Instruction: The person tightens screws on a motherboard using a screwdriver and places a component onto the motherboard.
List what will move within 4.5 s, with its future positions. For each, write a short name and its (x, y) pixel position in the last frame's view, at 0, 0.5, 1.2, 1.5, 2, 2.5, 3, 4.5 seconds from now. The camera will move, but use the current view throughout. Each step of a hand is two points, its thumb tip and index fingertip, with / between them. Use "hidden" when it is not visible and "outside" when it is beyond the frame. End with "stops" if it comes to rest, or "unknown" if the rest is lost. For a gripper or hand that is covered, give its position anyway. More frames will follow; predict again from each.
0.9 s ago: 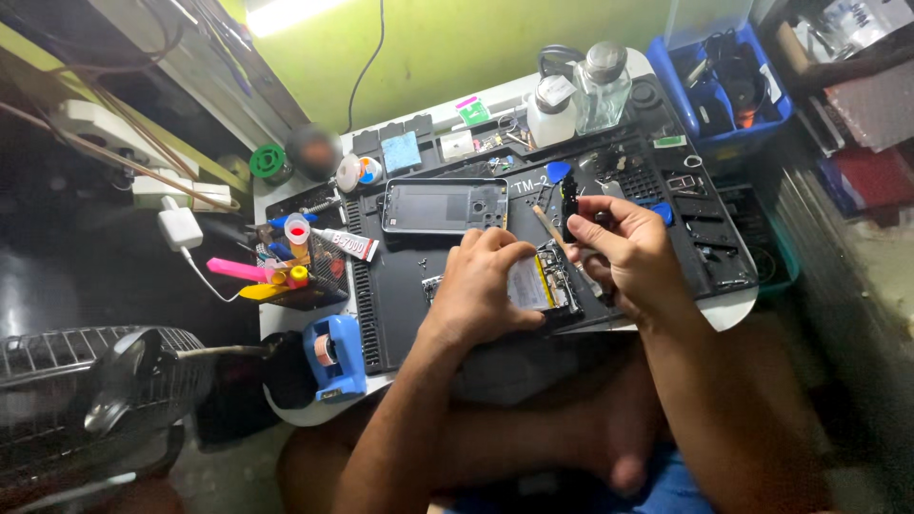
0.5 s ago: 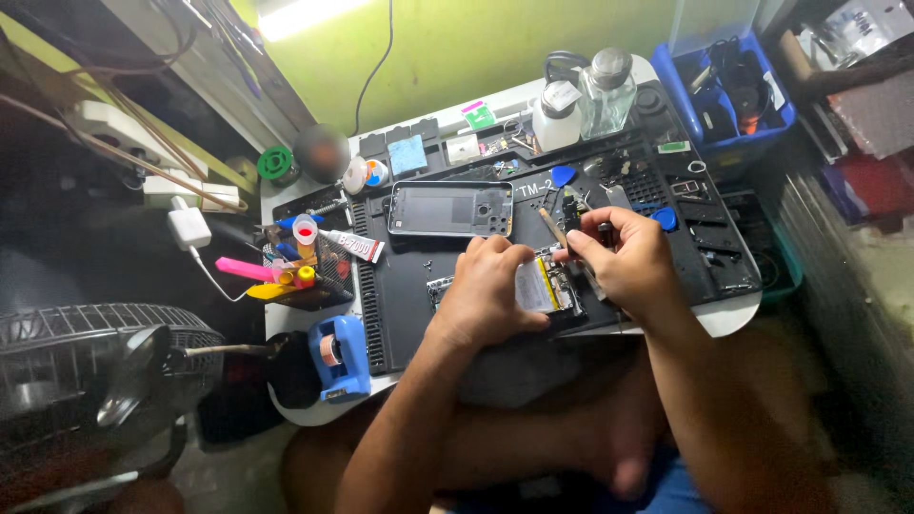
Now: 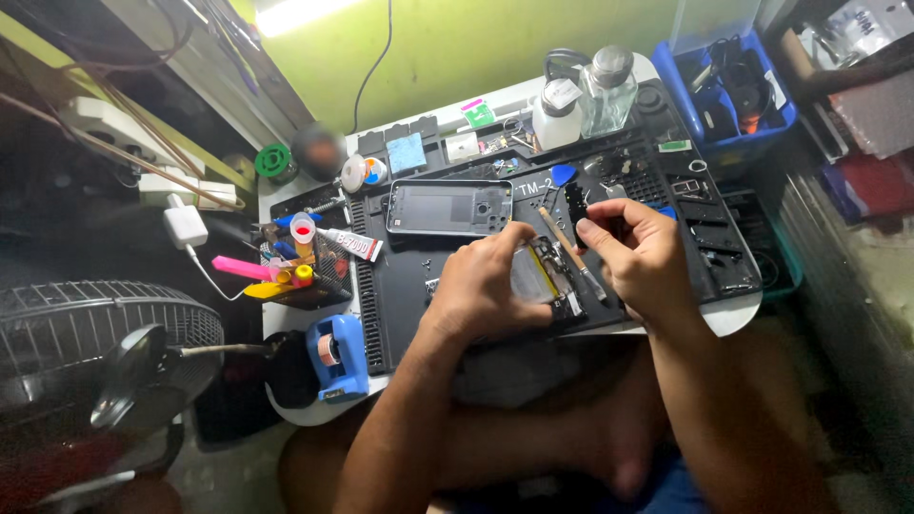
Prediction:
opened phone body with battery and motherboard: (526, 283) (512, 262) (519, 273) (517, 273) (520, 275) (511, 277) (506, 281) (525, 282)
black plastic motherboard cover: (577, 211) (532, 234) (529, 233) (527, 231) (530, 233) (529, 235) (529, 240) hidden
dark-handled screwdriver: (602, 248) (597, 251) (592, 253) (591, 251) (591, 252) hidden hidden (513, 245)
left hand: (553, 313)/(531, 243) (557, 285)/(524, 207) (512, 238)/(518, 200) (507, 239)/(516, 197) (517, 228)/(525, 206) (504, 222)/(511, 213) (506, 223)/(510, 221) (538, 257)/(529, 224)
right hand: (582, 219)/(586, 216) (556, 244)/(557, 239) (544, 241)/(552, 236) (542, 240)/(551, 233) (540, 241)/(554, 235) (548, 245)/(544, 254) (549, 249)/(538, 257) (547, 257)/(534, 258)

